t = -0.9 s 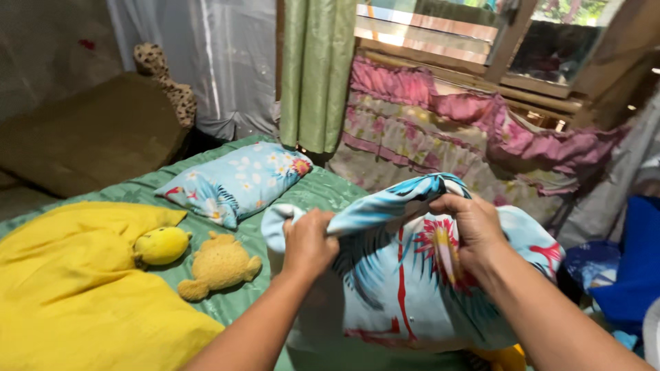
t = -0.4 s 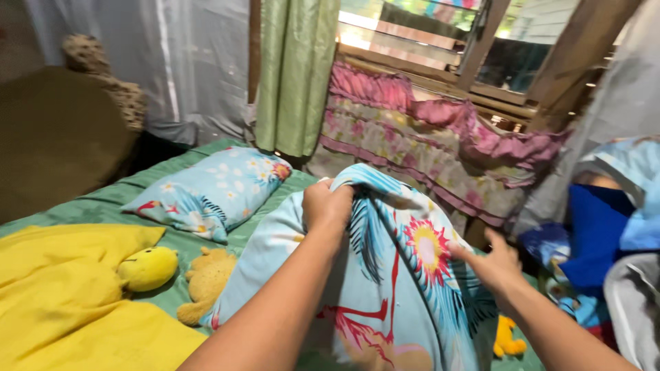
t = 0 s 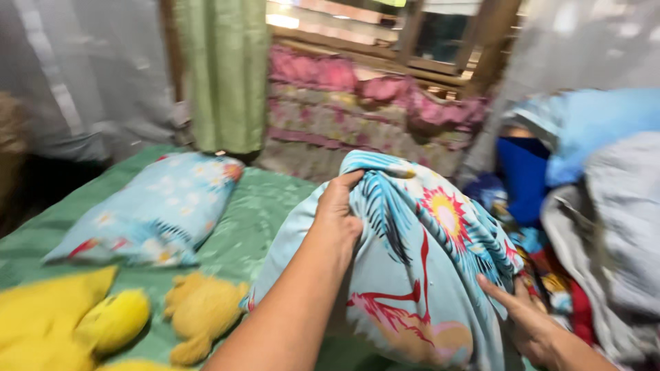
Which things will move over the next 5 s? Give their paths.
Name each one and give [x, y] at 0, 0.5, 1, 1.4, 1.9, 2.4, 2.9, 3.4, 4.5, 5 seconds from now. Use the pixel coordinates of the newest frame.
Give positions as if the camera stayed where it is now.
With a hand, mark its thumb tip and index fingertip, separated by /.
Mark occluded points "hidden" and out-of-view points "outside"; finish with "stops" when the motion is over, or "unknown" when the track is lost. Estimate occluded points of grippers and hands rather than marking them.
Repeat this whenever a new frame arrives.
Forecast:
light blue flamingo-print pillow: [397, 273] [510, 304] outside outside outside outside outside outside outside outside
left hand: [367, 166]/[375, 163] [457, 170]/[465, 167] outside outside outside outside outside outside outside outside
right hand: [483, 274]/[501, 267] [630, 314]/[621, 319] outside outside outside outside outside outside outside outside

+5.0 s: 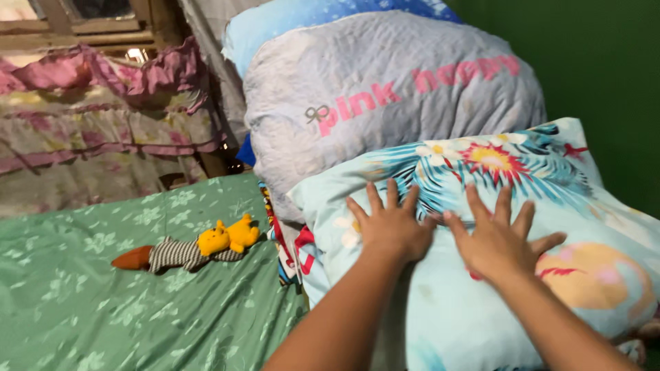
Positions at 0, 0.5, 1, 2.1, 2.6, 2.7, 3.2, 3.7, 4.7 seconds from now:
light blue flamingo-print pillow: [490, 249] [484, 240] [465, 235] [393, 221] hidden hidden hidden hidden hidden
left hand: [441, 217]/[413, 185] [365, 173]/[332, 176] [419, 190]/[386, 154] [174, 249]/[133, 219] outside outside outside outside outside
right hand: [451, 213]/[478, 182] [467, 186]/[478, 171] [443, 175]/[460, 145] [308, 191]/[331, 157] [65, 253]/[88, 195] [19, 263]/[45, 203] outside outside outside

